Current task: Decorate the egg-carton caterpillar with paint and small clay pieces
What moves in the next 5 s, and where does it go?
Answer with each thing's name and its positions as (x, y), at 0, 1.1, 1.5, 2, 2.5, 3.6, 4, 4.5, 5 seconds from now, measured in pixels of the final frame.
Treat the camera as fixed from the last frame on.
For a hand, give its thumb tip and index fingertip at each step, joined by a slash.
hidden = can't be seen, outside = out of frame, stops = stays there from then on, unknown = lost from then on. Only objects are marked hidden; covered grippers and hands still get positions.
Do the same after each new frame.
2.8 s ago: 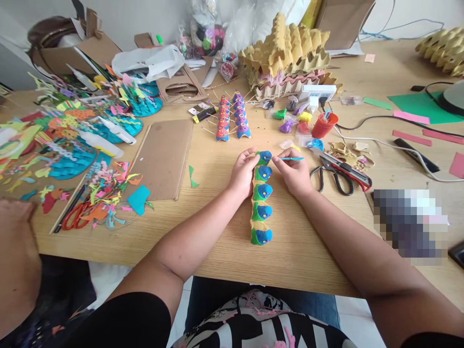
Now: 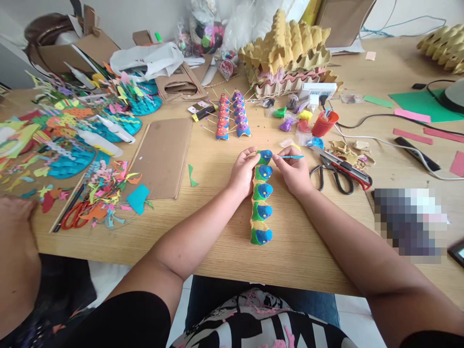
thin blue sculpting tool: (290, 157) (291, 157) (291, 156) (291, 156) (290, 157) (301, 153) stops
left hand: (263, 152)/(255, 149) (262, 153)/(254, 150) (260, 154)/(254, 150) (261, 154)/(254, 150) (262, 153)/(254, 149) (259, 152)/(255, 148) (256, 152)/(258, 148) (257, 151)/(264, 146) (251, 148)/(262, 139)
right hand: (272, 154)/(279, 159) (274, 153)/(280, 160) (273, 152)/(281, 159) (273, 153)/(280, 159) (271, 153)/(279, 159) (287, 146)/(292, 154) stops

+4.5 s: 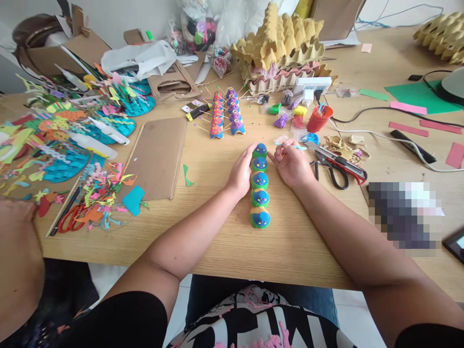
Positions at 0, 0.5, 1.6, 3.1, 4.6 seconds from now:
thin blue sculpting tool: (297, 148) (297, 148) (299, 151) (287, 153) (278, 155)
left hand: (251, 149)/(258, 143) (245, 146)/(256, 136) (259, 153)/(258, 148) (249, 149)/(246, 148) (248, 149)/(248, 151)
right hand: (282, 140)/(287, 148) (281, 139)/(286, 148) (288, 133)/(283, 144) (279, 146)/(277, 144) (273, 147)/(270, 147)

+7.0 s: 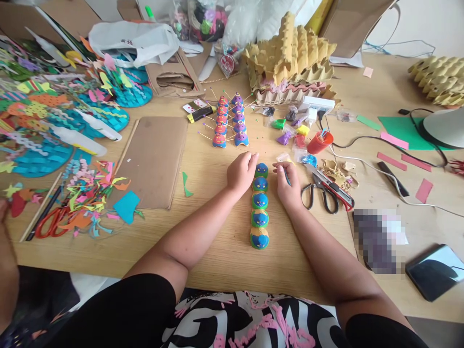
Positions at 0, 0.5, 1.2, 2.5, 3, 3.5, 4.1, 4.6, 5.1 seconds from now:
thin blue sculpting tool: (287, 176) (287, 175) (288, 172) hidden hidden (274, 178) stops
left hand: (259, 153)/(251, 167) (259, 152)/(253, 165) (257, 151)/(254, 161) (273, 162)/(263, 170) (271, 159)/(265, 171) (251, 144)/(254, 156) stops
right hand: (280, 165)/(274, 168) (280, 165)/(275, 166) (279, 167)/(281, 158) (269, 172)/(269, 166) (272, 172)/(271, 171) (290, 155)/(288, 168) (265, 150)/(267, 154) (263, 152)/(266, 152) (283, 148)/(283, 154)

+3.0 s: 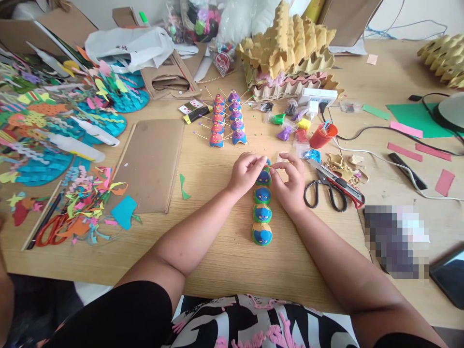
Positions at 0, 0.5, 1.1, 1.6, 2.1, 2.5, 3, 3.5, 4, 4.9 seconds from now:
left hand: (269, 155)/(265, 168) (247, 141)/(252, 154) stops
right hand: (271, 169)/(271, 169) (291, 149)/(289, 164) (264, 147)/(267, 151) (262, 149)/(265, 150) (282, 143)/(283, 150) (348, 167)/(352, 174) (342, 171)/(354, 183) (295, 157)/(297, 160) (272, 150)/(269, 143) (282, 116)/(285, 116)

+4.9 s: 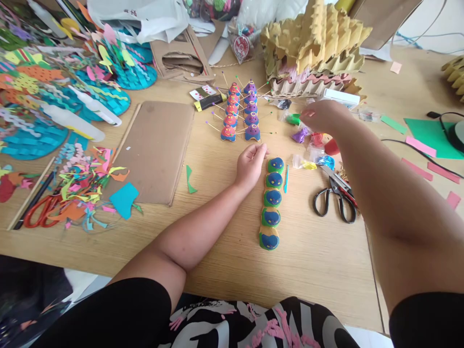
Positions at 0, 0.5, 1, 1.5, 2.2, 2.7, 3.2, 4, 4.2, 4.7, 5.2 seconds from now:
small bag of red clay: (316, 139) (316, 139) (319, 131) (322, 123) (306, 157) (303, 161) stops
left hand: (266, 141)/(267, 153) (266, 141)/(268, 154) (265, 141)/(268, 155) (266, 142)/(267, 154) (282, 160)/(281, 158) (280, 159)/(278, 158) (280, 155)/(278, 157) (281, 161)/(282, 158) (282, 163)/(283, 162) (286, 164)/(285, 164) (286, 165)/(285, 165)
right hand: (302, 117)/(304, 117) (319, 143)/(314, 141) (316, 146)/(313, 144) (320, 130)/(324, 121) (301, 161)/(317, 152) (297, 162)/(311, 159) (300, 161)/(301, 159) (302, 160)/(300, 160) (303, 162)/(299, 161) (310, 162)/(307, 156) (311, 162)/(318, 152)

